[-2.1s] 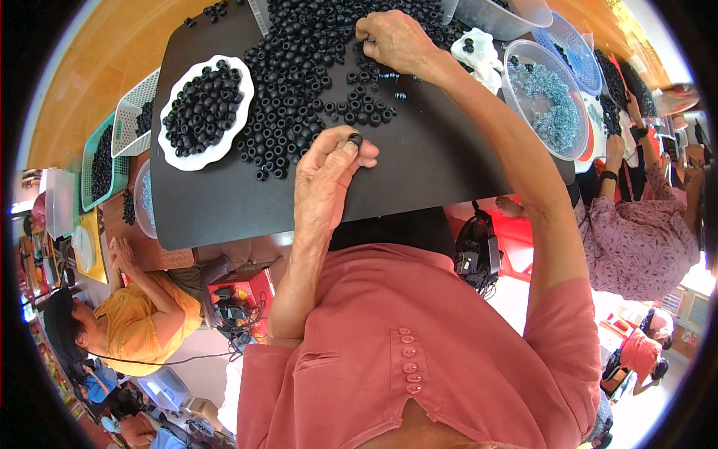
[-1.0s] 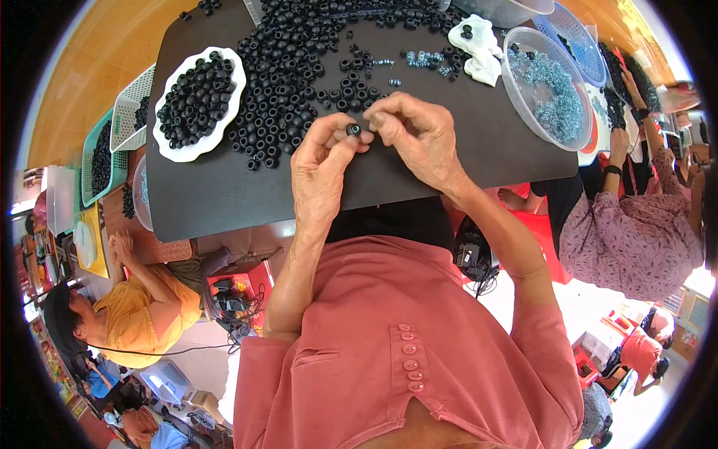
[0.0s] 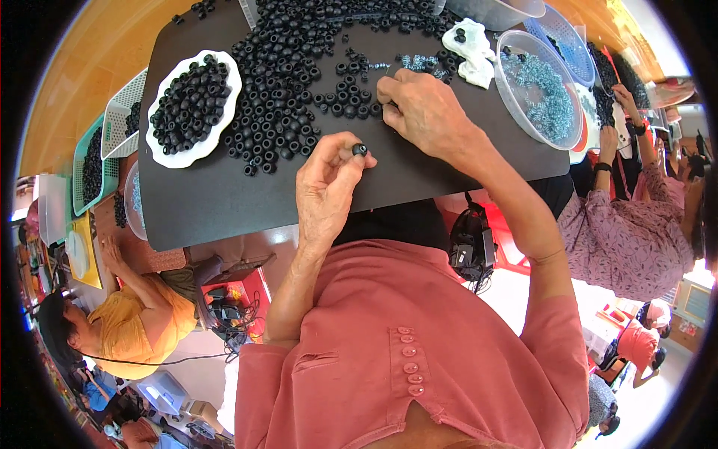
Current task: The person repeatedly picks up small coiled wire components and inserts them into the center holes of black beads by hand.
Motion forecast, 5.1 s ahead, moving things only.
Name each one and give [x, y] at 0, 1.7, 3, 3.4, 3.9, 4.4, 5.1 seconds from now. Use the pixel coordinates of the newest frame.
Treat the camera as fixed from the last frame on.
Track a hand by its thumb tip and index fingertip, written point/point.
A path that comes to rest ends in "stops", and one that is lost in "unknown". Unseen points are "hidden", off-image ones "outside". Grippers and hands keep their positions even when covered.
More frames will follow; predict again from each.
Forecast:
left hand: [359, 156]/[363, 147] [352, 152]/[359, 137] [351, 147]/[354, 135] [350, 147]/[357, 136] [325, 141]/[338, 135] [339, 144]/[355, 143] [346, 147]/[360, 145]
right hand: [391, 108]/[386, 95] [370, 143]/[359, 136] [360, 154]/[354, 124] [358, 155]/[353, 127] [364, 149]/[361, 129] outside [368, 72]/[356, 57]

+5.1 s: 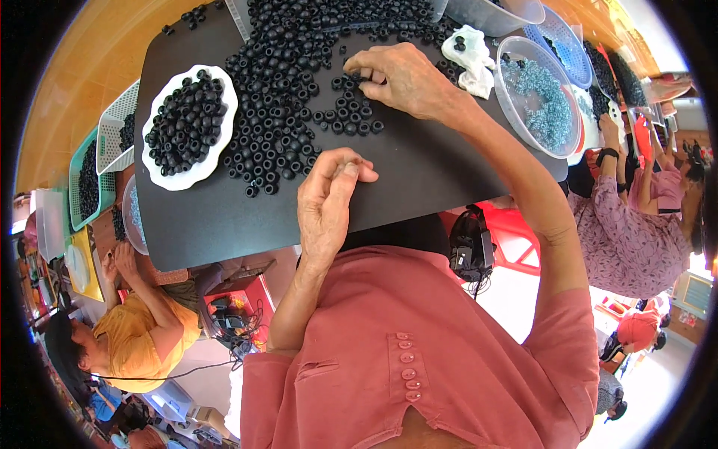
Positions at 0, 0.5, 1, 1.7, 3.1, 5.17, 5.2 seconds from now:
black bead: [355, 76] [347, 140] [357, 155] [365, 170] [358, 162] [344, 152] [346, 152]
left hand: [348, 166]/[361, 163] [351, 163]/[341, 137] [359, 165]/[355, 146] [365, 178]/[367, 166] [356, 171]/[358, 156] [348, 157]/[349, 147] [348, 156]/[349, 147]
right hand: [366, 85]/[353, 70] [361, 137]/[348, 117] [376, 147]/[365, 141] [396, 91]/[393, 83] [374, 158]/[364, 151] [371, 164]/[366, 155] [375, 164]/[369, 155]

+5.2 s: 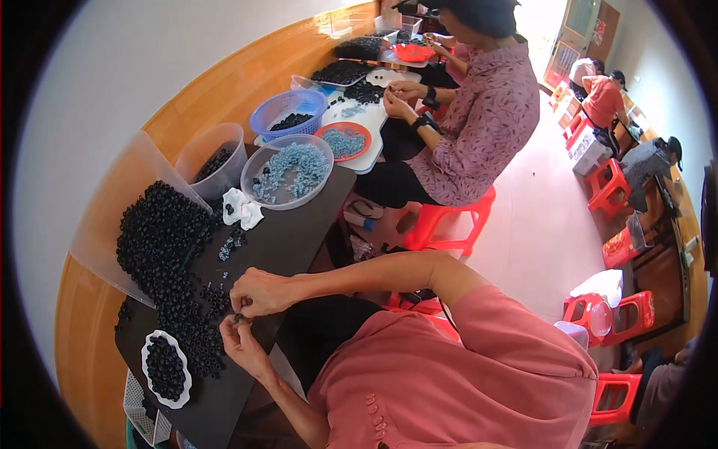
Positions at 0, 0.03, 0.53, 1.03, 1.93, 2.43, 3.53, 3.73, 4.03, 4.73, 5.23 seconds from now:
black bead: [237, 319] [238, 318] [236, 312] [235, 311] [233, 317] [240, 313] [240, 310] [240, 311] [237, 310] [242, 308] [238, 303]
right hand: [247, 312]/[242, 310] [248, 310]/[243, 309] [259, 297]/[250, 295] [257, 294]/[250, 291] [245, 304]/[237, 302] [238, 295]/[231, 295] [243, 302]/[235, 305] [243, 302]/[235, 305] [243, 304]/[228, 305] [247, 308]/[233, 306] [243, 307]/[229, 301]

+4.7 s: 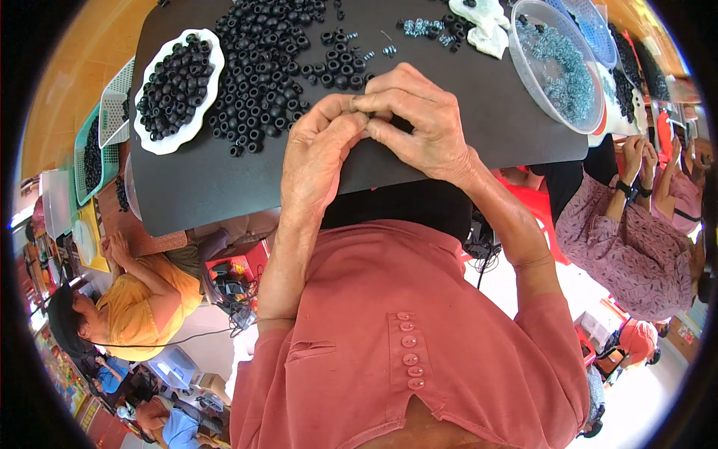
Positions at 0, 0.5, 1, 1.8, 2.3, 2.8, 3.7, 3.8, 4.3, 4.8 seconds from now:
black bead: hidden hidden hidden [319, 76] [341, 109] [343, 116] [346, 109] [347, 110] [352, 114] [354, 115]
small blue wire coil: [352, 36] [352, 36] [352, 36] [352, 36] [352, 36] [352, 36] [346, 105] [346, 105] [354, 109] [353, 114]
left hand: [356, 114]/[370, 106] [352, 113]/[369, 114] [342, 124]/[358, 126] [335, 114]/[332, 96] [348, 120]/[336, 95] [348, 120]/[344, 106] [351, 117]/[348, 102] [353, 118]/[350, 103] [358, 123]/[355, 112] [355, 125]/[357, 113]
right hand: [373, 121]/[362, 105] [371, 115]/[363, 93] outside [326, 76]/[327, 70] [357, 109]/[344, 106] [368, 58]/[365, 50] [360, 105]/[346, 99] [363, 105]/[348, 98] [366, 108]/[355, 104] [365, 117]/[364, 113]

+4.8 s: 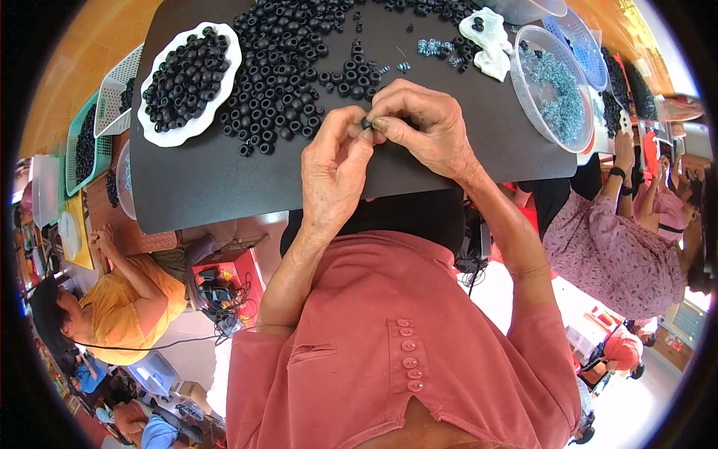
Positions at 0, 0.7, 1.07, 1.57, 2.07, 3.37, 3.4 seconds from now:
right hand: [378, 126]/[377, 122] [364, 27]/[354, 18] [377, 71]/[367, 66] [386, 119]/[372, 110] [385, 120]/[373, 117] [372, 134]/[367, 114] [372, 134]/[367, 114]

